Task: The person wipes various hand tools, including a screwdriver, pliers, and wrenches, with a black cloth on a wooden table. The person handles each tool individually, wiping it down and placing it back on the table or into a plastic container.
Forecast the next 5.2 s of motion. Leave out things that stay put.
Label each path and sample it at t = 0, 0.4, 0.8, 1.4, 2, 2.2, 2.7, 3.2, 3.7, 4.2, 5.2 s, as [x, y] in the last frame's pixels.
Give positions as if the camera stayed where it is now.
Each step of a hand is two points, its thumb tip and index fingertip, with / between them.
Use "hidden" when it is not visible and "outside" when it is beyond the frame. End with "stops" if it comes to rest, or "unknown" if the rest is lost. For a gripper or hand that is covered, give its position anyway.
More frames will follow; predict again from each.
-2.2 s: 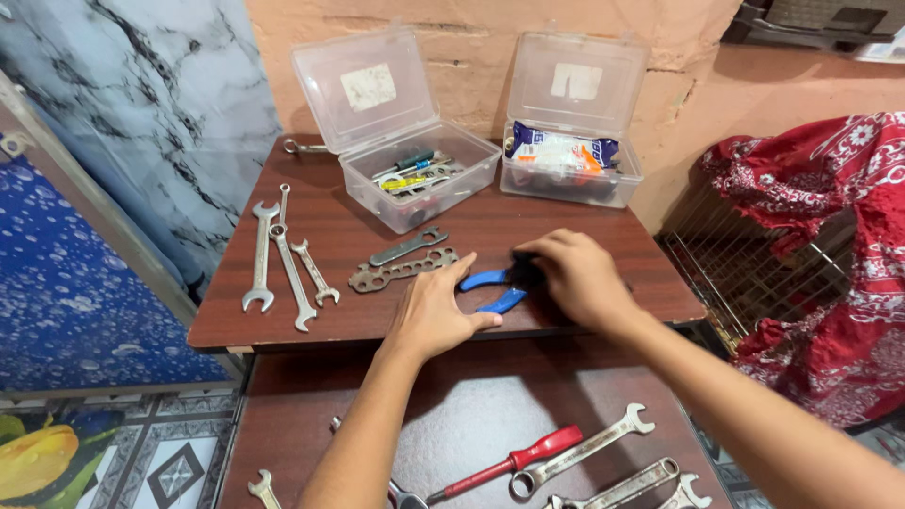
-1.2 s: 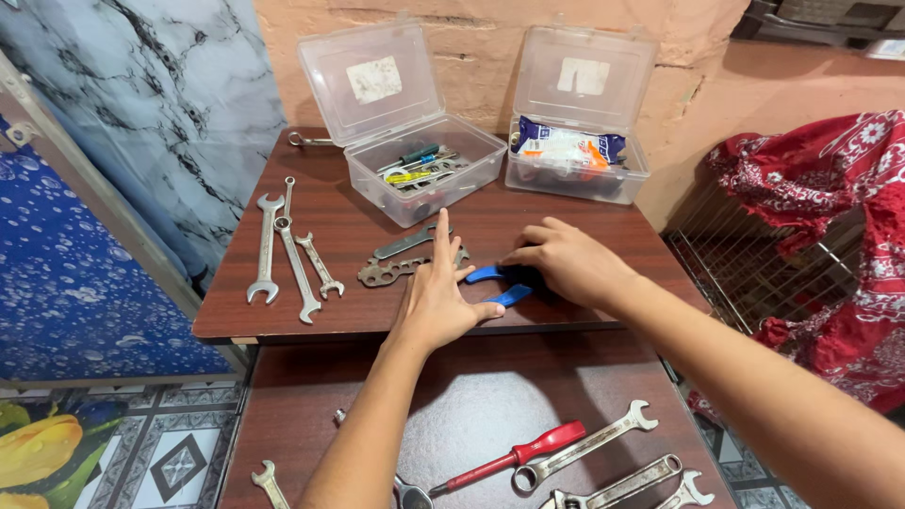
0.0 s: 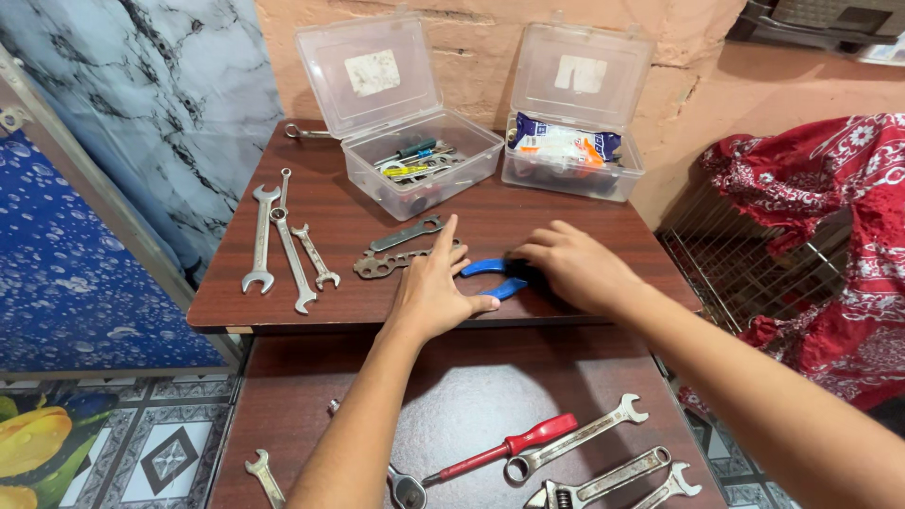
blue-handled pliers: [501, 276] [494, 277] [512, 273] [511, 255] [471, 244] [480, 242] [482, 241] [478, 241] [472, 234] [470, 236] [459, 246]
black cloth: [526, 273] [581, 281] [581, 260] [580, 259] [553, 260] [548, 252] [519, 237] [511, 245] [530, 258] [528, 251] [537, 255]
left hand: [496, 312]/[446, 211] [500, 305]/[481, 255] [497, 303]/[480, 257] [490, 224]/[489, 239] [448, 221]/[454, 225] [451, 221]/[456, 225] [451, 220]/[458, 225] [449, 221]/[454, 225] [441, 218]/[444, 220] [439, 220]/[446, 222] [442, 216]/[464, 219]
right hand: [545, 272]/[516, 255] [519, 284]/[509, 265] [593, 259]/[585, 245] [592, 257]/[584, 243] [491, 239]/[491, 225] [519, 224]/[521, 214] [526, 230]/[515, 215] [523, 234]/[513, 220] [497, 256]/[484, 242] [503, 247]/[490, 228] [472, 230]/[463, 209]

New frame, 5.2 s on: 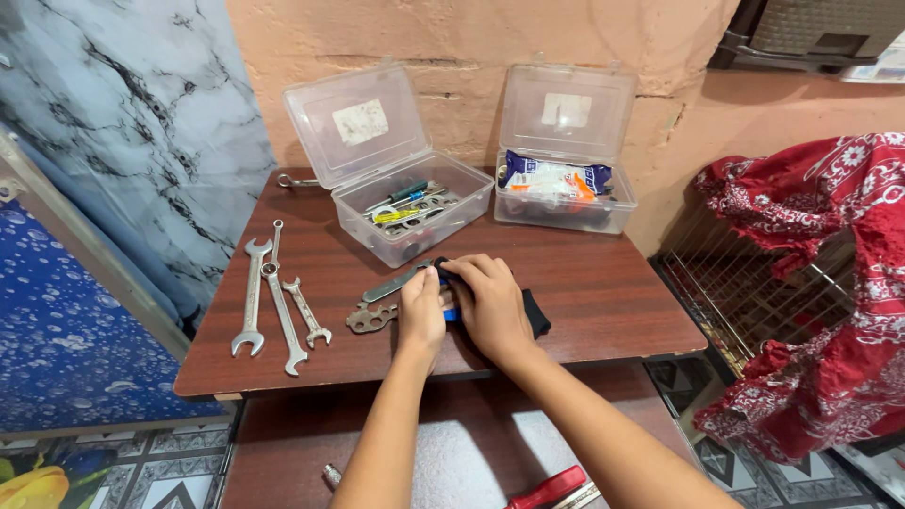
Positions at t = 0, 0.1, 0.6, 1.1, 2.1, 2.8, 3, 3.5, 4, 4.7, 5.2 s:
blue-handled pliers: [448, 297] [449, 296] [445, 294] [448, 299] [452, 310] [459, 292] [463, 287] [468, 286] [463, 290] [462, 286] [448, 280]
black cloth: [526, 308] [528, 308] [525, 316] [529, 318] [504, 306] [478, 295] [508, 282] [524, 283] [559, 308] [521, 280] [477, 290]
left hand: [429, 268]/[452, 268] [427, 270]/[449, 266] [431, 268]/[454, 263] [436, 264]/[462, 268] [421, 256]/[451, 265] [438, 274]/[449, 265] [431, 269]/[444, 261] [419, 264]/[438, 262] [420, 266]/[439, 268] [415, 268]/[436, 269] [408, 269]/[427, 264]
right hand: [458, 285]/[448, 265] [465, 288]/[450, 268] [461, 298]/[446, 275] [465, 299]/[450, 278] [467, 303]/[450, 282] [492, 295]/[476, 274] [513, 284]/[510, 270] [536, 264]/[536, 257] [505, 294]/[507, 272] [514, 284]/[510, 264] [483, 307]/[465, 286]

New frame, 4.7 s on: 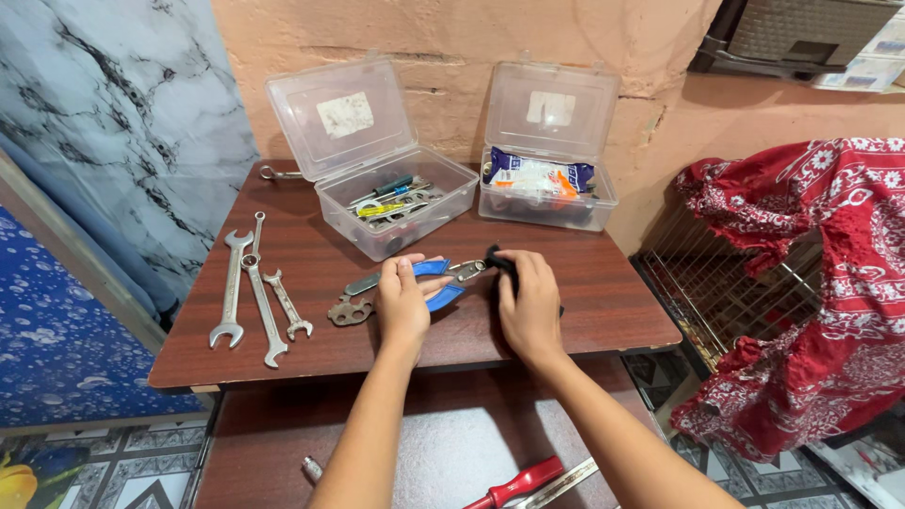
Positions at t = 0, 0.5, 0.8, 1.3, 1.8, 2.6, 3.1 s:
black cloth: [506, 271] [462, 281] [444, 295] [468, 301] [503, 286] [499, 269] [499, 271]
right hand: [500, 275]/[496, 256] [468, 298]/[450, 277] [459, 328]/[427, 311] [450, 338]/[412, 322] [509, 280]/[494, 259] [505, 277]/[496, 243] [507, 276]/[500, 243]

